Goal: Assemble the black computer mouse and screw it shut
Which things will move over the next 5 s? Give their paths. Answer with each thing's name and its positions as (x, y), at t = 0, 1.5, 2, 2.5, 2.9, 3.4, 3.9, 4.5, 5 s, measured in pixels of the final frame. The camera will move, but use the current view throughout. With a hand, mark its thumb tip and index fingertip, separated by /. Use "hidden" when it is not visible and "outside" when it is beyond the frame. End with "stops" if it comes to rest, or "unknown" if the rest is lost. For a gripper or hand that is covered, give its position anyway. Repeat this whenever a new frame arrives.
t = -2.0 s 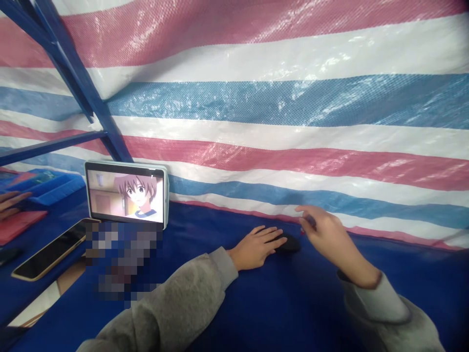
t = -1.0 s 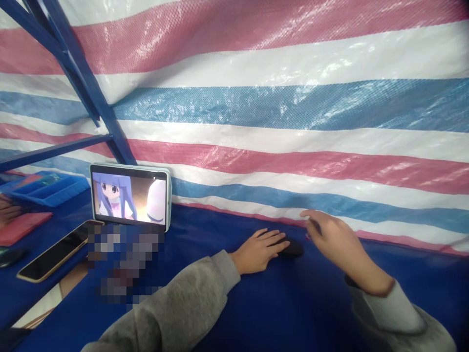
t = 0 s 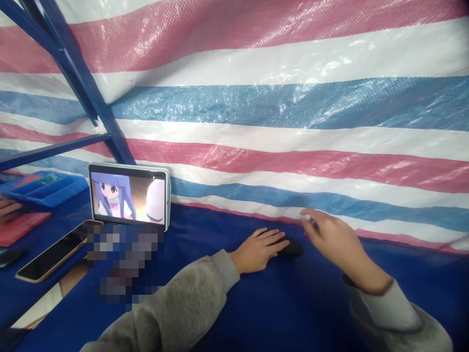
small red-handled screwdriver: (308, 231) (311, 229) (310, 228) (311, 229) (309, 239) (285, 271) (280, 273) stops
black mouse top shell: (291, 253) (290, 253) (290, 252) (290, 252) (287, 249) (282, 238) (281, 244) (281, 247) (282, 240)
black mouse base: (292, 247) (291, 247) (291, 247) (290, 246) (287, 243) (283, 243) hidden hidden (280, 252)
right hand: (306, 220)/(302, 214) (309, 223)/(305, 210) (307, 221)/(306, 211) (311, 221)/(308, 209) (311, 228)/(303, 221) (301, 269)/(290, 268) (287, 251)/(283, 234) (281, 257)/(281, 241) (287, 247)/(285, 232)

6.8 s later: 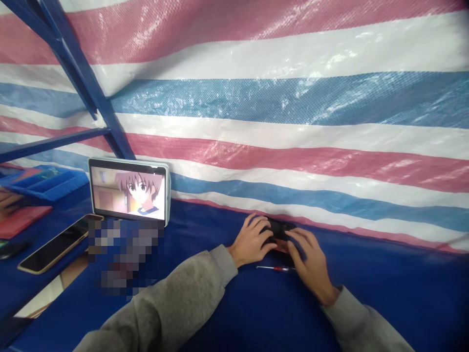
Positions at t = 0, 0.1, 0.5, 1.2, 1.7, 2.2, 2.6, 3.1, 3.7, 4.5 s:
green and brown circuit board: (281, 245) (281, 242) (285, 238) stops
left hand: (277, 245)/(274, 237) (279, 244)/(276, 236) (282, 245)/(282, 230) stops
right hand: (292, 243)/(286, 233) (287, 246)/(284, 232) (286, 244)/(287, 230) (290, 246)/(291, 230) (293, 244)/(295, 232) (292, 246)/(295, 233) (293, 246)/(295, 233) (296, 242)/(292, 245) (292, 243)/(293, 252) (294, 245)/(293, 230)

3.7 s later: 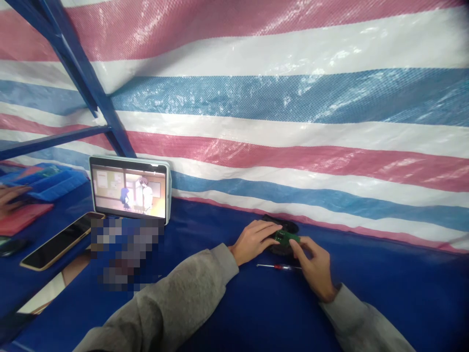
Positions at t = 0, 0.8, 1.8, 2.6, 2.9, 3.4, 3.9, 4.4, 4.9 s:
green and brown circuit board: (287, 239) (286, 236) (285, 239) (281, 245) (281, 244) (282, 246) stops
left hand: (280, 243)/(283, 228) (279, 242)/(282, 226) (279, 242)/(281, 225) (274, 246)/(273, 238) (274, 245)/(274, 238) (275, 247)/(274, 239) (273, 236)/(273, 229) (264, 226)/(268, 222) (268, 226)/(269, 225)
right hand: (292, 241)/(293, 250) (295, 243)/(293, 229) (295, 242)/(289, 240) (303, 239)/(295, 244) (302, 240)/(294, 244) (301, 240)/(293, 245) (296, 234)/(296, 224) (294, 236)/(292, 226) (292, 240)/(297, 223)

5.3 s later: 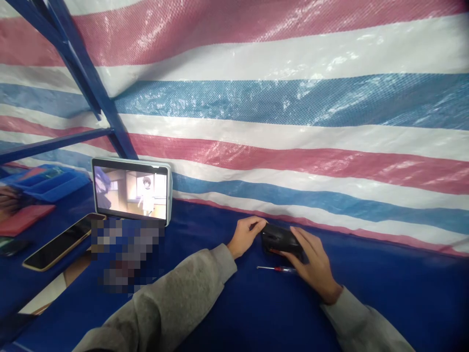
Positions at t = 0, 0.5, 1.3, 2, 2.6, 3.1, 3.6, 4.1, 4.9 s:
left hand: (266, 222)/(268, 225) (278, 263)/(278, 222) (274, 260)/(280, 226) (274, 259)/(280, 227) (274, 259)/(281, 227) (274, 259)/(281, 227) (274, 259)/(281, 227) (277, 259)/(281, 228) (278, 250)/(283, 233)
right hand: (287, 249)/(293, 229) (285, 254)/(287, 234) (283, 253)/(282, 235) (284, 253)/(281, 235) (285, 252)/(282, 236) (285, 253)/(282, 237) (284, 253)/(280, 237) (284, 253)/(280, 236) (287, 243)/(284, 234)

